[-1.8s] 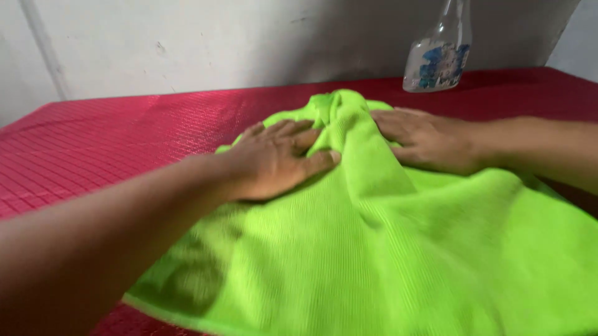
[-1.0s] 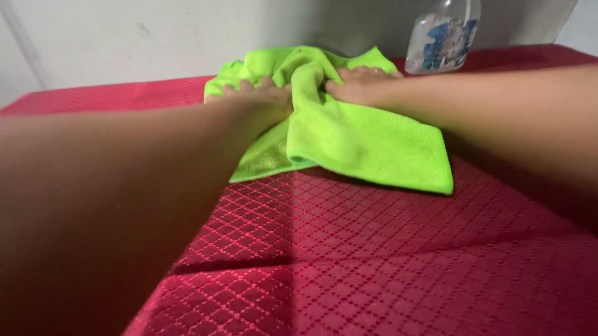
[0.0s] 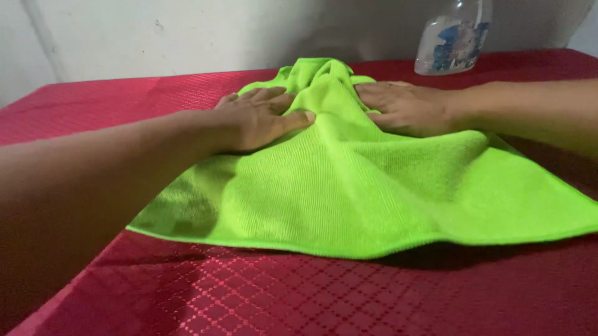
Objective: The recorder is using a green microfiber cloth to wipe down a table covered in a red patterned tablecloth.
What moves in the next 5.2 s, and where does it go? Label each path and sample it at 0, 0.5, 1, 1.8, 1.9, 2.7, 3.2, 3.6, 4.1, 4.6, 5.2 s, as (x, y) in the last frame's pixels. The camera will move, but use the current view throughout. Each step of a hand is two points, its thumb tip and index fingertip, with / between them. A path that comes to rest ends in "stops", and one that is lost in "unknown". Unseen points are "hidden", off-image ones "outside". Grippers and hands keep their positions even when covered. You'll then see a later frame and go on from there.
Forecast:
green microfiber cloth: (341, 163) (327, 122) (339, 161) (329, 162) (330, 145) (334, 178) (326, 190) (324, 133) (305, 138) (344, 195) (321, 162)
left hand: (311, 117)/(290, 92) (294, 81)/(263, 73) (292, 105)/(256, 95) (309, 115)/(287, 88) (307, 104)/(284, 84) (294, 123)/(254, 104) (289, 135)/(265, 107) (298, 103)/(276, 82) (268, 98)/(227, 93) (292, 150)/(257, 123) (297, 122)/(272, 90)
right hand: (360, 118)/(336, 90) (334, 84)/(345, 65) (340, 111)/(349, 88) (359, 130)/(325, 110) (346, 123)/(314, 101) (331, 117)/(339, 92) (354, 128)/(331, 104) (334, 105)/(319, 86) (318, 101)/(336, 82) (353, 140)/(339, 95) (317, 122)/(309, 93)

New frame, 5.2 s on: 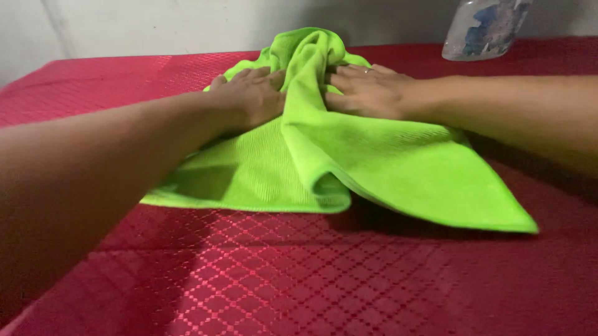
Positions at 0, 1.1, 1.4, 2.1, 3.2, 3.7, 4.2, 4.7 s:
green microfiber cloth: (327, 140) (347, 169) (353, 176) (340, 116) (415, 158) (483, 154) (404, 142) (304, 156)
left hand: (304, 98)/(281, 67) (307, 132)/(291, 95) (319, 109)/(295, 83) (322, 91)/(291, 59) (379, 97)/(348, 79) (454, 104)/(434, 78) (364, 94)/(338, 70) (265, 111)/(231, 94)
right hand: (324, 99)/(317, 70) (376, 118)/(368, 90) (365, 103)/(358, 75) (338, 72)/(352, 54) (422, 102)/(433, 77) (500, 89)/(516, 70) (415, 93)/(436, 67) (308, 117)/(304, 95)

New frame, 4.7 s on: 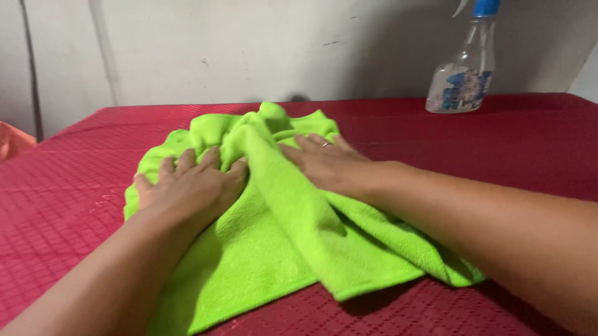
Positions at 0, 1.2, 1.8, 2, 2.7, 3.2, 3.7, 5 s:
green microfiber cloth: (280, 205) (411, 199) (425, 252) (414, 244) (405, 169) (382, 246) (362, 240) (350, 256)
left hand: (240, 165)/(210, 145) (353, 151)/(331, 128) (369, 204)/(347, 152) (354, 177)/(331, 150) (334, 128)/(314, 109) (316, 203)/(303, 166) (319, 175)/(310, 145) (295, 195)/(288, 163)
right hand: (283, 168)/(282, 143) (433, 154)/(442, 129) (495, 183)/(495, 155) (490, 164)/(487, 156) (433, 128)/(441, 112) (441, 192)/(429, 154) (363, 180)/(353, 141) (370, 203)/(349, 163)

